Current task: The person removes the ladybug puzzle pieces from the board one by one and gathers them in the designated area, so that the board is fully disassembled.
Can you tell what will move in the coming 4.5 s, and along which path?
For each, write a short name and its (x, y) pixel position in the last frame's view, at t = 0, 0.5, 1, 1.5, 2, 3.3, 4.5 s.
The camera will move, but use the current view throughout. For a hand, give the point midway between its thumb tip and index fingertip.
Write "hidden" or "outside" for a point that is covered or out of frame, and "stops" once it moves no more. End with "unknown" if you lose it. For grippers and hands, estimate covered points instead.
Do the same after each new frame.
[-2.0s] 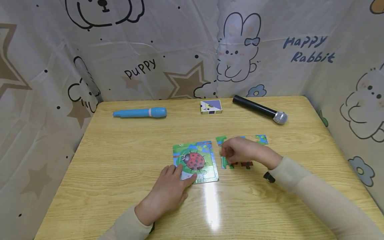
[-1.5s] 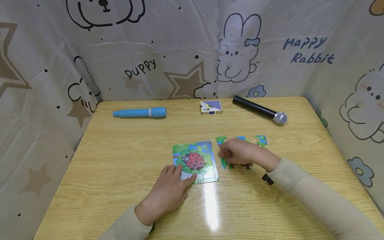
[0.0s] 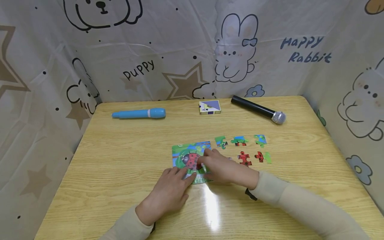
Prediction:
light green corner puzzle piece: (207, 175) (207, 173) (207, 172) (209, 168) (238, 172) (267, 180) hidden
left hand: (192, 182) (193, 182) (193, 182) (193, 182) (192, 181) (178, 162) unknown
right hand: (201, 172) (202, 170) (203, 171) (207, 167) (237, 170) (263, 175) (204, 166)

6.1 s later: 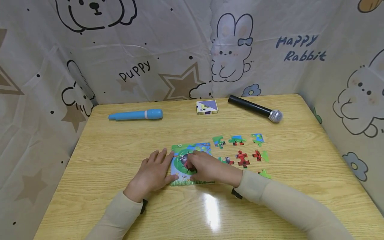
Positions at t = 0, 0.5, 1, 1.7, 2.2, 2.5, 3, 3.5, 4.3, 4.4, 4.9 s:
red and green edge puzzle piece: (191, 174) (192, 172) (203, 171) (233, 180) (240, 181) stops
right hand: (190, 173) (192, 170) (204, 167) (232, 176) (237, 177) (238, 175) (232, 174) (206, 167) (181, 172) (180, 173) (178, 173)

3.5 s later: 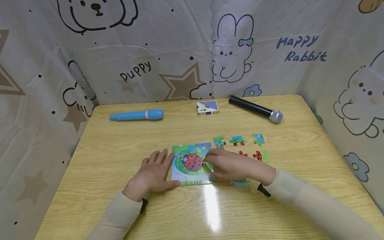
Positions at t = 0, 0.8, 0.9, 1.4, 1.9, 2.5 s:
green and pale blue corner puzzle piece: (179, 175) (179, 175) (178, 175) (179, 174) (188, 173) (213, 177)
right hand: (206, 167) (182, 172) (181, 174) (179, 173) (186, 172) (211, 174)

